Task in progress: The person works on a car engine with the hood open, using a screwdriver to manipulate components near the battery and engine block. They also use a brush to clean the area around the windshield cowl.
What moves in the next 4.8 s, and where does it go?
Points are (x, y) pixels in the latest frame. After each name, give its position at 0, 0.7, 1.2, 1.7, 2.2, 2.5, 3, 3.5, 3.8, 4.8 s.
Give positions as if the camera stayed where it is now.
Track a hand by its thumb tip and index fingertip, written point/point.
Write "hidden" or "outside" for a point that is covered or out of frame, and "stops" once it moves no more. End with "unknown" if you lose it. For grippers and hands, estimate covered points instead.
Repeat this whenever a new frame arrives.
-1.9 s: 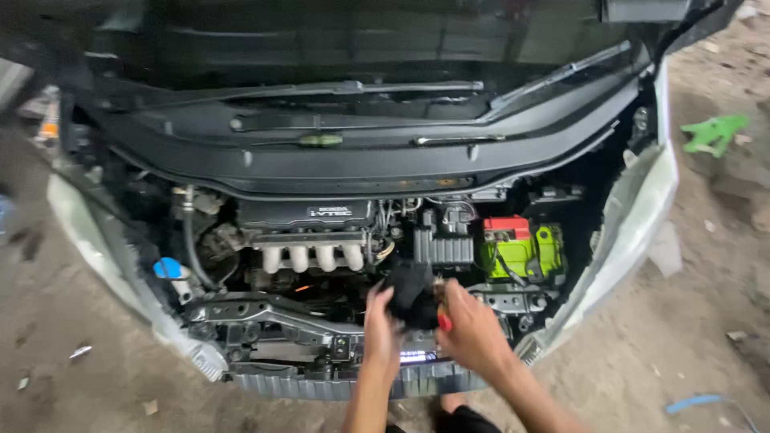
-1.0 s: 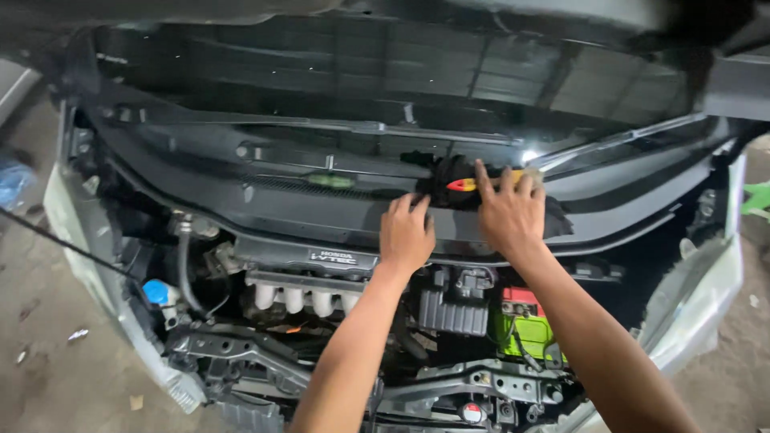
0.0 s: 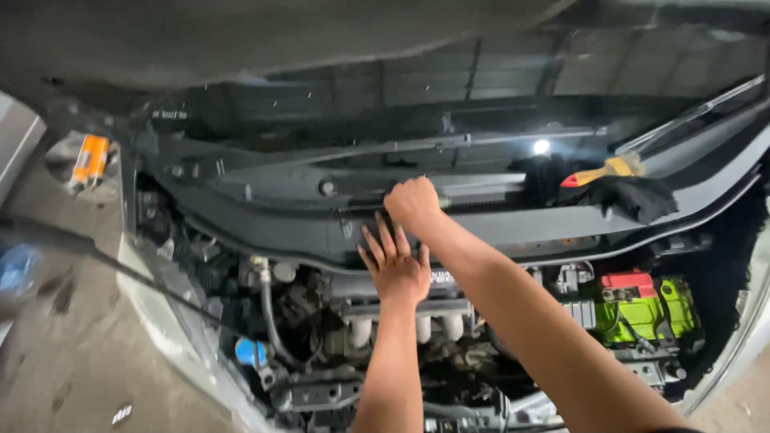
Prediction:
green-handled screwdriver: (436, 202) (467, 202) outside (537, 379) (493, 312) (500, 304) (500, 309) (499, 306) (495, 303) (488, 303)
left hand: (424, 245)/(393, 219) (422, 241)/(391, 214) (455, 326)/(442, 294) (498, 310)/(497, 282) (488, 289)/(502, 274) (488, 286)/(499, 271) (494, 287)/(499, 269) (491, 284)/(497, 270) stops
right hand: (396, 201)/(401, 210) (468, 205)/(478, 193) outside (540, 388)/(553, 378) (496, 315)/(504, 308) (510, 300)/(510, 318) (506, 301)/(513, 312) (514, 299)/(511, 312) (505, 308)/(508, 309) (491, 307)/(504, 304)

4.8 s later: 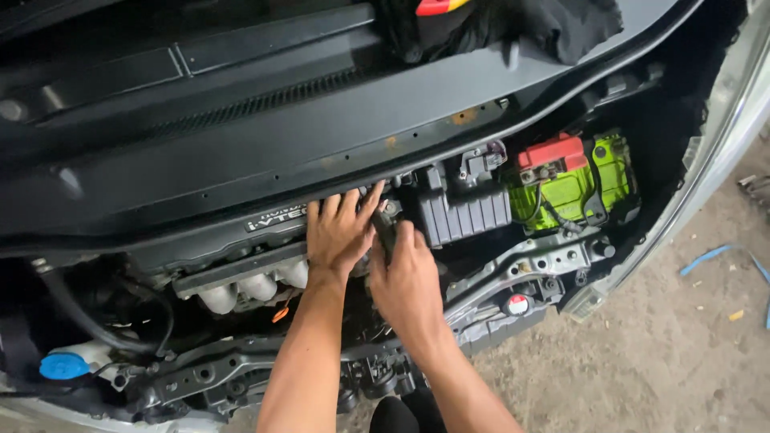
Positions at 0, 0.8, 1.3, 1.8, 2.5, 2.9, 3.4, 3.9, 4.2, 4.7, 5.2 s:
green-handled screwdriver: (384, 229) (389, 228) (417, 237) (404, 222) (399, 218) (399, 217) (396, 223) (393, 217) (393, 220) (393, 211) (400, 212)
right hand: (374, 245)/(394, 235) (384, 236)/(391, 242) (418, 254)/(424, 243) (404, 228)/(410, 247) (384, 229)/(406, 220) (402, 223)/(406, 236) (375, 245)/(406, 215) (393, 225)/(400, 241) (383, 237)/(405, 220) (400, 219)/(405, 232) (385, 227)/(426, 213)

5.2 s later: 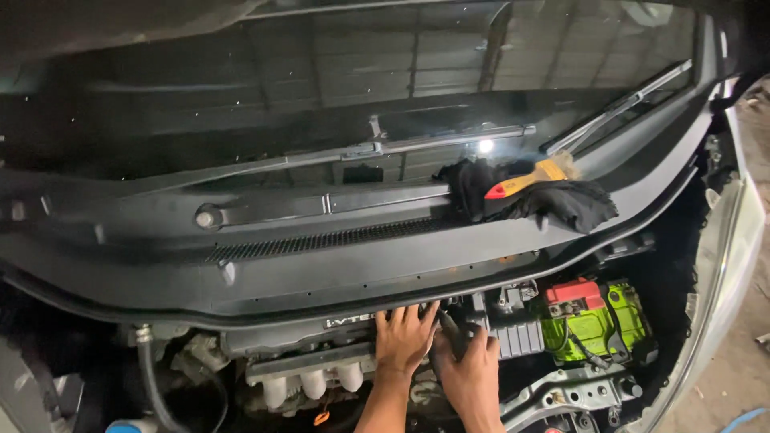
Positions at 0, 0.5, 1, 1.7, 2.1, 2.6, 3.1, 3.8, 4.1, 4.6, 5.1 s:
green-handled screwdriver: (450, 328) (445, 329) (528, 381) (510, 334) (514, 333) (503, 330) (497, 339) (501, 339) (503, 338) (497, 337) (496, 346)
left hand: (434, 319)/(438, 298) (432, 324)/(437, 302) (470, 337)/(468, 309) (471, 332)/(469, 299) (480, 316)/(475, 297) (475, 325)/(468, 295) (483, 317)/(472, 296) (477, 315)/(470, 293) (485, 317)/(478, 291) (478, 318)/(480, 293) (475, 320)/(476, 296)
right hand: (438, 339)/(470, 332) (446, 337)/(445, 334) (549, 402)/(543, 395) (510, 340)/(506, 365) (511, 340)/(514, 330) (499, 338)/(505, 335) (493, 352)/(507, 338) (504, 338)/(506, 347) (492, 352)/(517, 344) (511, 340)/(506, 351) (487, 342)/(496, 346)

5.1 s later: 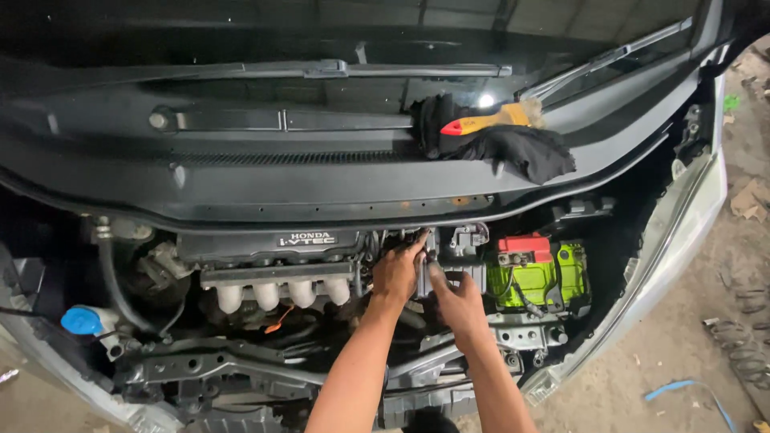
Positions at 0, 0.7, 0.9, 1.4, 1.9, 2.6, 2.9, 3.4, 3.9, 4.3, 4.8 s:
green-handled screwdriver: (436, 275) (438, 317) (426, 302) (416, 287) (414, 276) (398, 232) (396, 221) (399, 227) (406, 234) (421, 231) (421, 231)
left hand: (423, 252)/(428, 231) (403, 285)/(404, 264) (384, 267)/(385, 255) (390, 266)/(387, 258) (392, 260)/(389, 255) (391, 254)/(390, 257) (392, 255)/(389, 258) (387, 252)/(387, 262) (387, 256)/(387, 265) (395, 259)/(392, 262) (395, 258)/(394, 262)
right hand: (426, 269)/(437, 277) (439, 328)/(442, 320) (427, 315)/(427, 304) (413, 300)/(421, 290) (412, 287)/(420, 287) (385, 225)/(411, 223) (399, 218)/(400, 212) (403, 220)/(404, 205) (401, 227)/(406, 210) (414, 227)/(442, 245) (411, 228)/(429, 235)

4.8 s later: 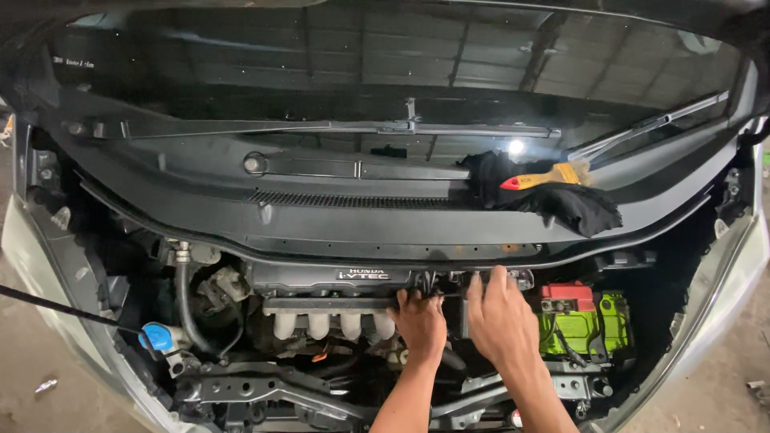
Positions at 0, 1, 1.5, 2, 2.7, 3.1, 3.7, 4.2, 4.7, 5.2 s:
green-handled screwdriver: (481, 281) (475, 282) (472, 281) (465, 279) (462, 277) (457, 280) (464, 279) (461, 277) (467, 281) (476, 337)
right hand: (474, 279)/(487, 285) (465, 277)/(490, 289) (463, 280)/(478, 283) (457, 284)/(475, 282) (454, 282)/(469, 285) (444, 279)/(467, 283) (457, 281)/(470, 277) (453, 283)/(467, 281) (456, 277)/(477, 288) (470, 345)/(481, 343)

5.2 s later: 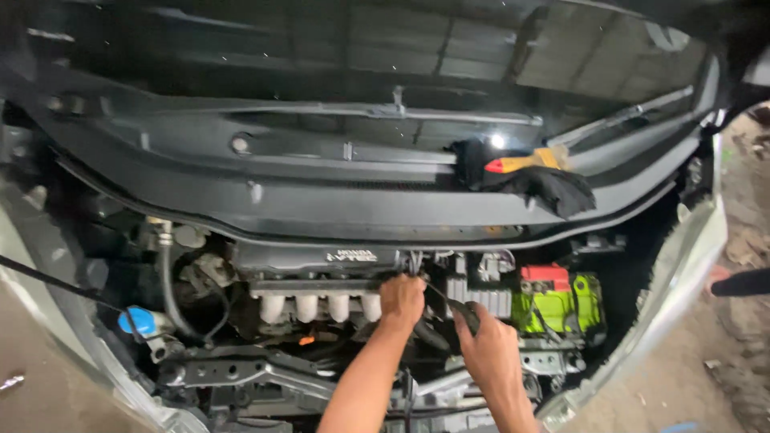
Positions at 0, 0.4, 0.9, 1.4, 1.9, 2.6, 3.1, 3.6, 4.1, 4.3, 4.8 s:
green-handled screwdriver: (461, 309) (552, 326) (562, 287) (568, 265) (549, 263) (547, 258) (538, 275) (550, 265) (582, 278) (581, 275) (570, 261)
left hand: (417, 289)/(420, 296) (485, 306)/(477, 299) (501, 277)/(489, 268) (495, 275)/(495, 265) (496, 271)/(496, 274) (496, 273)/(496, 271) (489, 279)/(492, 270) (492, 273)/(495, 284) (508, 272)/(506, 262) (504, 268)/(489, 256) (506, 265)/(499, 262)
right hand: (455, 316)/(465, 314) (539, 331)/(546, 325) (559, 297)/(562, 280) (561, 268)/(573, 275) (544, 269)/(555, 266) (541, 261)/(547, 254) (528, 279)/(541, 278) (536, 269)/(554, 268) (583, 277)/(591, 274) (579, 275)/(587, 273) (564, 262)/(576, 257)

